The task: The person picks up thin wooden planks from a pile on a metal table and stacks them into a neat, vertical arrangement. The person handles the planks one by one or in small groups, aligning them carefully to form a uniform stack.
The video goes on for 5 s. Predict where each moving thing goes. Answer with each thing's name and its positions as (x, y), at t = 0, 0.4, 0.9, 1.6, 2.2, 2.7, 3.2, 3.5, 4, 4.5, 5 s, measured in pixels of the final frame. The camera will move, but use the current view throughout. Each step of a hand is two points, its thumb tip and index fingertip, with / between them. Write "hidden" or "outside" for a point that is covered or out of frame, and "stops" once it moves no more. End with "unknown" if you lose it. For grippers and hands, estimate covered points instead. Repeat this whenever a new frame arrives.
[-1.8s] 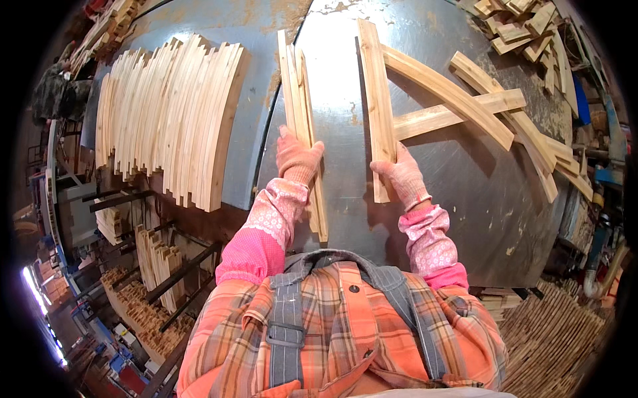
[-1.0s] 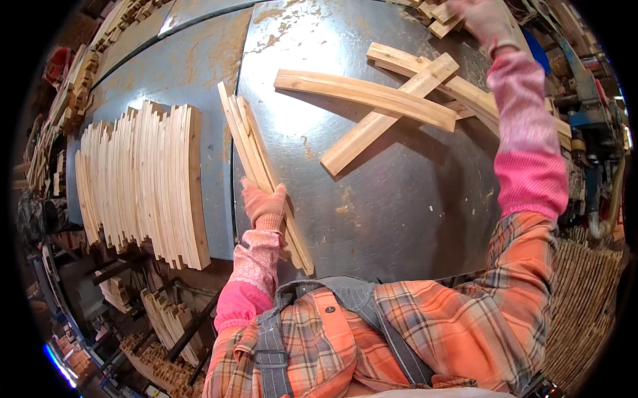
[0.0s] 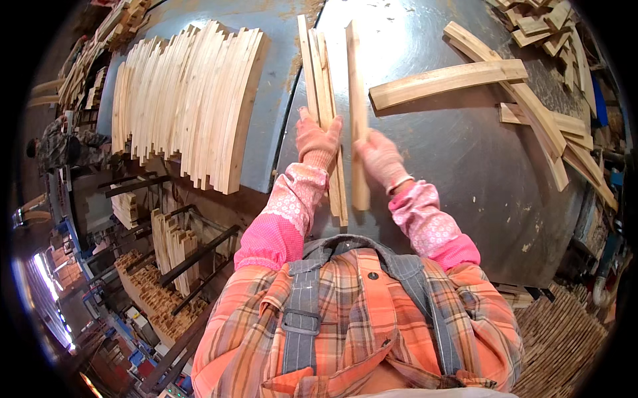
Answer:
bundle of thin wooden planks: (323, 114) (319, 109) (319, 113) (315, 119) (306, 130) (294, 128) (287, 134) (290, 135) (246, 116) (224, 134) (224, 134)
curved wooden plank: (357, 114) (337, 112) (338, 120) hidden hidden hidden hidden hidden hidden hidden hidden
curved wooden plank: (449, 80) (444, 76) (362, 114) (361, 114) (363, 120) (346, 126) (368, 134) (366, 132) (363, 132) (349, 140) (331, 121)
left hand: (345, 124)/(299, 110) (348, 130)/(300, 107) (338, 121)/(306, 109) (331, 117)/(317, 114) (325, 118)/(320, 114) (323, 117)/(321, 114) (319, 120)/(321, 117) (318, 121)/(321, 118) (263, 121)/(256, 111) (337, 168)/(343, 156) (270, 148)/(262, 131)
right hand: (359, 144)/(356, 139) (426, 81)/(425, 88) (362, 130)/(371, 123) (374, 144)/(373, 135) (370, 145)/(379, 134) (340, 161)/(379, 129) (375, 161)/(377, 149) (371, 159)/(371, 147) (369, 159)/(370, 147) (363, 150)/(356, 147) (322, 154)/(333, 146)

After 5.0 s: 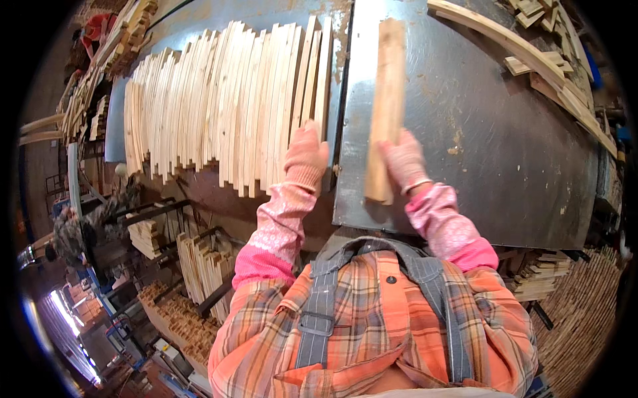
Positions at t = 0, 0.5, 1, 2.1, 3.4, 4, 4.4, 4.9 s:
curved wooden plank: (386, 109) (320, 103) (311, 100) hidden hidden hidden hidden hidden
curved wooden planks: (503, 38) (503, 38) (504, 38) (415, 88) (394, 83) (394, 115) (366, 103) (346, 94)
curved wooden plank: hidden hidden hidden (510, 46) (513, 57) (472, 100) (378, 103) (355, 99)
left hand: (326, 142)/(313, 127) (326, 117)/(311, 93) (311, 125)/(297, 101) (415, 104)/(400, 102) (401, 100)/(360, 75) (401, 99)/(359, 74) (378, 122)/(349, 98) (349, 126)/(337, 103)
right hand: (383, 143)/(389, 136) (332, 147)/(335, 130) (517, 65)/(521, 37) (543, 82)/(544, 66) (507, 74)/(498, 67) (472, 147)/(464, 149) (386, 158)/(389, 148) (356, 137)/(361, 126)

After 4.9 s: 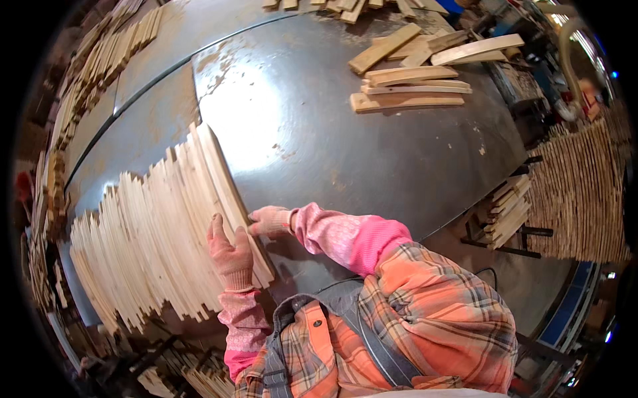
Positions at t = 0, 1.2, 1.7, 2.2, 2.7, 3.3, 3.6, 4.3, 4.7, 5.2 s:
bundle of curved wooden planks: (411, 88) (408, 131) (342, 181) (304, 178) (264, 206) (242, 195) stops
long wooden plank: hidden hidden hidden (378, 69) (378, 69) (378, 69) (376, 68) (414, 54) stops
flat wooden plank: hidden hidden hidden (414, 77) (414, 77) (414, 77) (414, 77) (425, 97) (418, 93) (412, 128)
short wooden plank: hidden hidden hidden hidden (406, 43) (406, 43) (406, 43) (395, 50) (386, 45) (382, 101)
left hand: (238, 230)/(218, 217) (400, 156)/(391, 150) (352, 238)/(334, 226) (328, 207)/(295, 191) (256, 218)/(271, 205) (261, 218)/(238, 204) (294, 121)/(286, 91) (366, 57)/(358, 44) (381, 61)/(369, 49) (380, 136)/(361, 125)
right hand: (253, 230)/(255, 216) (412, 150)/(411, 158) (352, 215)/(358, 212) (337, 185)/(337, 194) (351, 184)/(360, 189) (358, 159)/(357, 153) (387, 87)/(387, 72) (412, 110)/(411, 102) (416, 95)/(434, 87) (404, 134)/(415, 116)

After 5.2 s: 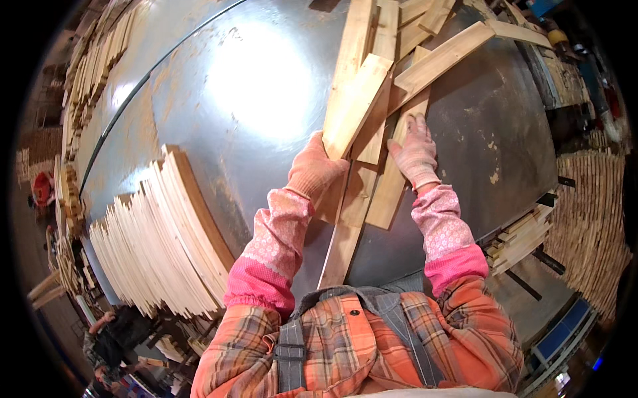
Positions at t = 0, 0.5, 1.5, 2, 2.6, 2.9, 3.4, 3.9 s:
long wooden plank: (357, 194) (328, 247) hidden hidden hidden hidden (258, 321) (336, 248)
flat wooden plank: (402, 139) (398, 158) stops
thin wooden plank: hidden (300, 208) (200, 264) (199, 337) (217, 358) (224, 358) hidden hidden
left hand: (343, 162)/(325, 141) (286, 197)/(292, 199) (233, 313)/(212, 299) (197, 353)/(195, 347) (214, 366)/(214, 364) (235, 372)/(235, 369) (178, 337)/(170, 331) (237, 257)/(224, 235)
right hand: (391, 145)/(411, 119) (308, 244)/(324, 215) (271, 286)/(255, 274) (218, 317)/(199, 308) (223, 339)/(215, 329) (231, 347)/(227, 335) (229, 308)/(225, 293) (334, 255)/(367, 227)

